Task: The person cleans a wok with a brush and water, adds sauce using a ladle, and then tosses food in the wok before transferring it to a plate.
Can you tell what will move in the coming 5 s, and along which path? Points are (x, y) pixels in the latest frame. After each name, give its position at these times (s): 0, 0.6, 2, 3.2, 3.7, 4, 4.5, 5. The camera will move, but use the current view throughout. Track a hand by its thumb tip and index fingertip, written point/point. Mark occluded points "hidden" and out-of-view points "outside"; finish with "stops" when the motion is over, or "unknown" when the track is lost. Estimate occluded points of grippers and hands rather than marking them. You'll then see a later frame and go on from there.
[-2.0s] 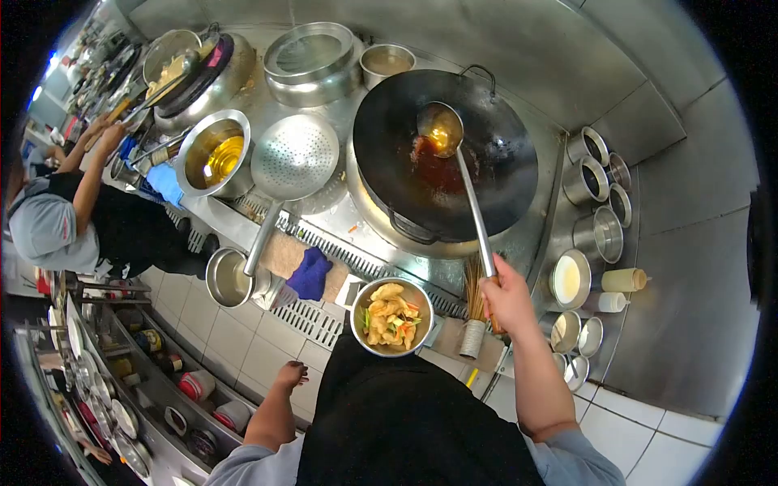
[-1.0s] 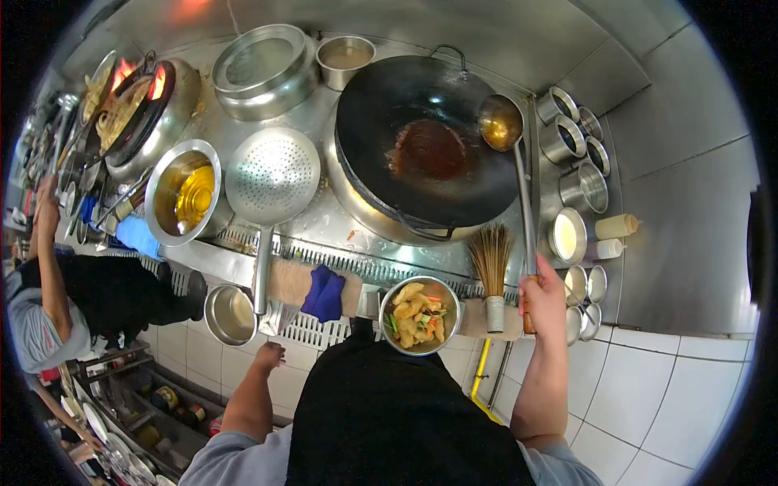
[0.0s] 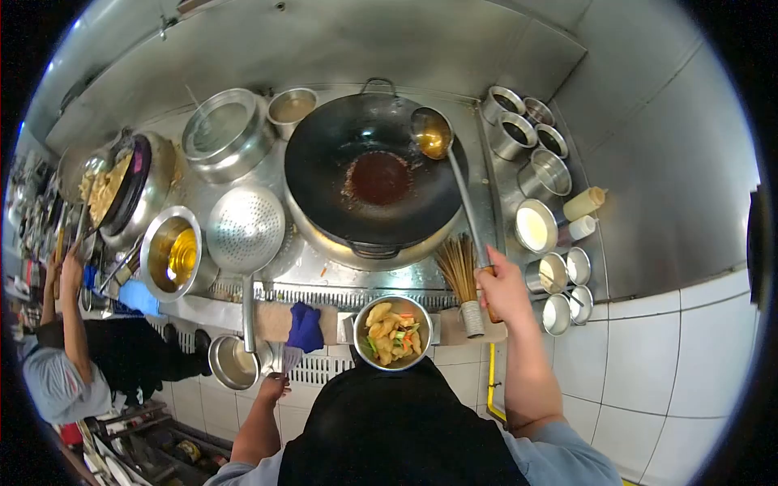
long steel ladle with wooden grip: (462, 188) (426, 196) (393, 237) (444, 191) (410, 228) (403, 237) (396, 240) (395, 239)
left hand: (284, 374)/(286, 377) (294, 386)/(291, 384) (294, 378)/(292, 377) stops
right hand: (478, 272)/(480, 246) (449, 276)/(446, 251) (452, 334)/(440, 301) (469, 274)/(471, 247) (465, 312)/(453, 289) (467, 330)/(454, 302) (464, 340)/(451, 310) (465, 344)/(454, 310)

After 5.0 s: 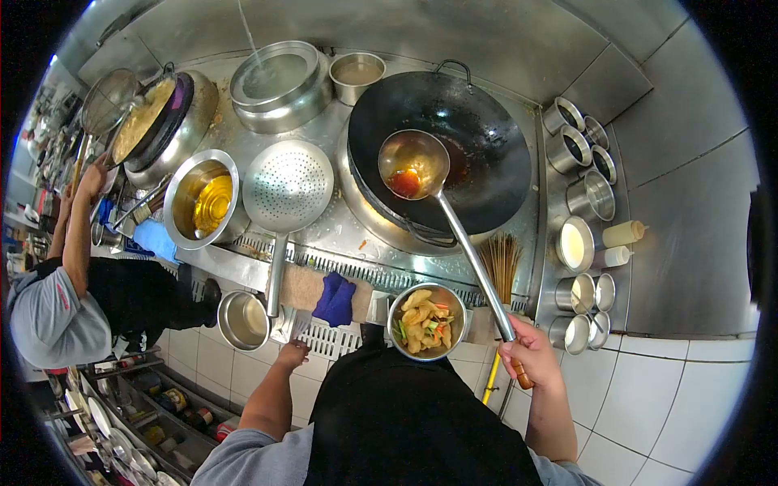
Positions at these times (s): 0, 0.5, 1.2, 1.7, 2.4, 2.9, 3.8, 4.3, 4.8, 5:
long steel ladle with wooden grip: (456, 228) (459, 227) (486, 186) (442, 203) (442, 207) (450, 218) (512, 195) (475, 219) (457, 230) (458, 234)
right hand: (504, 349)/(499, 312) (505, 347)/(503, 311) (494, 261)/(497, 236) (480, 294)/(470, 269) (481, 313)/(474, 278) (492, 335)/(490, 296) (517, 288)/(524, 260) (504, 307)/(499, 282) (507, 338)/(496, 308) (509, 344)/(499, 314)

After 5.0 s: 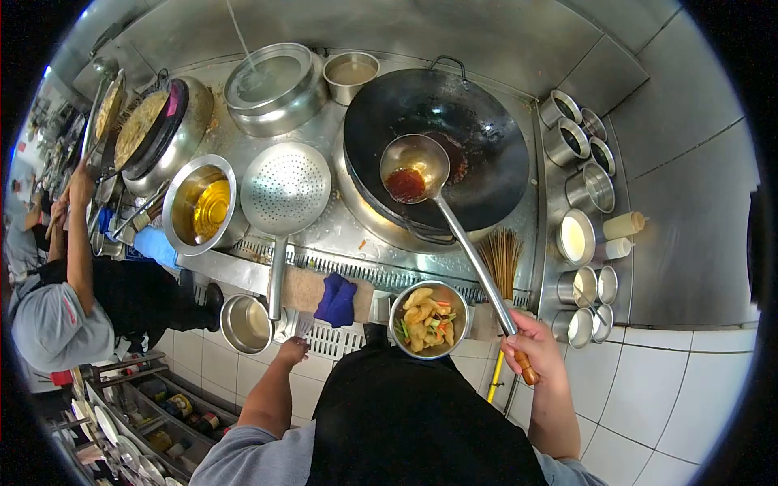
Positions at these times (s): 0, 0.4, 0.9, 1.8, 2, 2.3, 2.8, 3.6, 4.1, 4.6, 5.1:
long steel ladle with wooden grip: (456, 231) (455, 234) (454, 235) (452, 235) (450, 234) (450, 234) (469, 221) (552, 226) (591, 201) (528, 187) (348, 72)
right hand: (511, 340)/(500, 310) (507, 351)/(500, 316) (506, 354)/(500, 320) (504, 355)/(500, 319) (503, 355)/(502, 318) (503, 356)/(502, 317) (504, 352)/(514, 314) (570, 333)/(573, 302) (606, 327)/(611, 294) (552, 284)/(546, 260) (361, 92)/(358, 93)

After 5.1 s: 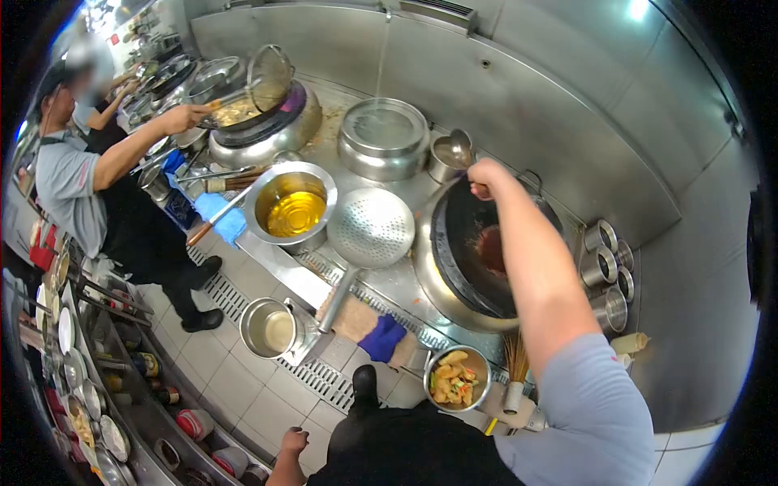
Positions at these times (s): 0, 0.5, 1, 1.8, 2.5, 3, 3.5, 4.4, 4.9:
long steel ladle with wooden grip: (469, 159) (460, 112) (407, 147) (608, 245) (593, 384) (594, 382) (596, 382) (600, 381) (597, 387)
left hand: (306, 435)/(302, 433) (290, 452)/(289, 443) (279, 409)/(275, 405) (352, 417)/(345, 423) (572, 355)/(566, 363) (572, 353)/(570, 363) (568, 356)/(569, 363) (567, 354)/(566, 359) (569, 374)/(563, 377)
right hand: (472, 179)/(471, 179) (464, 138)/(464, 146) (422, 145)/(426, 148) (607, 344)/(612, 319) (581, 446)/(589, 431) (578, 450)/(585, 436) (583, 447)/(590, 433) (588, 442)/(593, 428) (588, 440)/(588, 429)

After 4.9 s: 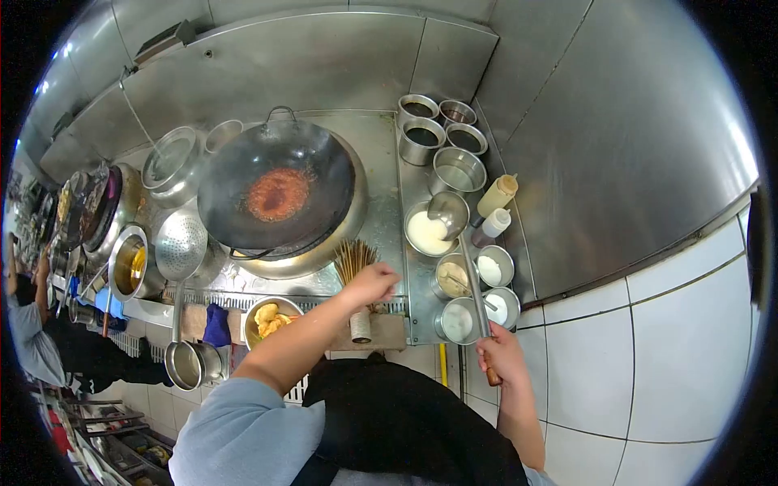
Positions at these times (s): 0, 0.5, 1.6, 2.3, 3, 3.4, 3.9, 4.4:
long steel ladle with wooden grip: (469, 267) (475, 274) (289, 218) (279, 228) (304, 239) (293, 202) (259, 233) (259, 233)
small steel bowl: (272, 323) (272, 323) (286, 328) (194, 269) (240, 155) (203, 185) (163, 397) outside
fried food pieces with vegetables: (271, 322) (271, 322) (289, 330) (204, 272) (266, 205) stops
left hand: (399, 274)/(396, 279) (262, 256)/(254, 254) (252, 338)/(248, 338) (170, 290)/(176, 287) (221, 170)/(222, 162) (178, 205)/(179, 200) (162, 421)/(163, 416) outside
right hand: (480, 342)/(475, 326) (491, 345)/(488, 333) (322, 282)/(319, 262) (311, 283)/(308, 266) (350, 334)/(350, 301) (325, 276)/(328, 245) (296, 371)/(308, 358) (297, 356)/(299, 346)

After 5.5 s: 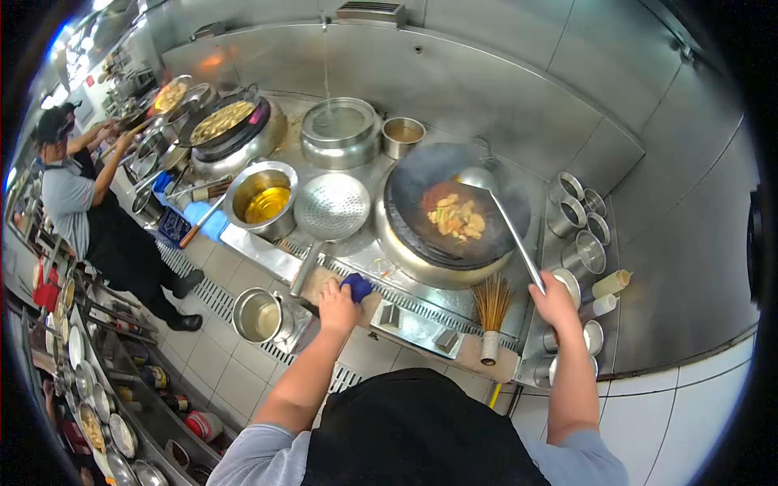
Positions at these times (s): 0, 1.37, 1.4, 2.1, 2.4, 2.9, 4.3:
long steel ladle with wooden grip: (507, 221) (492, 264) (489, 265) (492, 255) (491, 230) (485, 226) (475, 267)
large black wok: (457, 205) (458, 205) (458, 206) (447, 218) (447, 220) (444, 225) (451, 214)
purple cloth: (356, 287) (433, 259) (434, 262) (420, 280) (407, 303) (400, 303) (425, 269)
fried food pieces with vegetables: (456, 217) (456, 217) (456, 217) (454, 199) (459, 173) (464, 163) (439, 212)
left hand: (355, 304)/(345, 288) (436, 243)/(440, 248) (437, 248)/(438, 250) (425, 262)/(424, 265) (413, 287)/(415, 287) (408, 288)/(408, 287) (428, 251)/(431, 253)
right hand: (534, 286)/(538, 276) (524, 331)/(531, 316) (525, 331)/(531, 315) (535, 316)/(537, 298) (513, 299)/(521, 282) (510, 295)/(518, 279) (527, 340)/(529, 316)

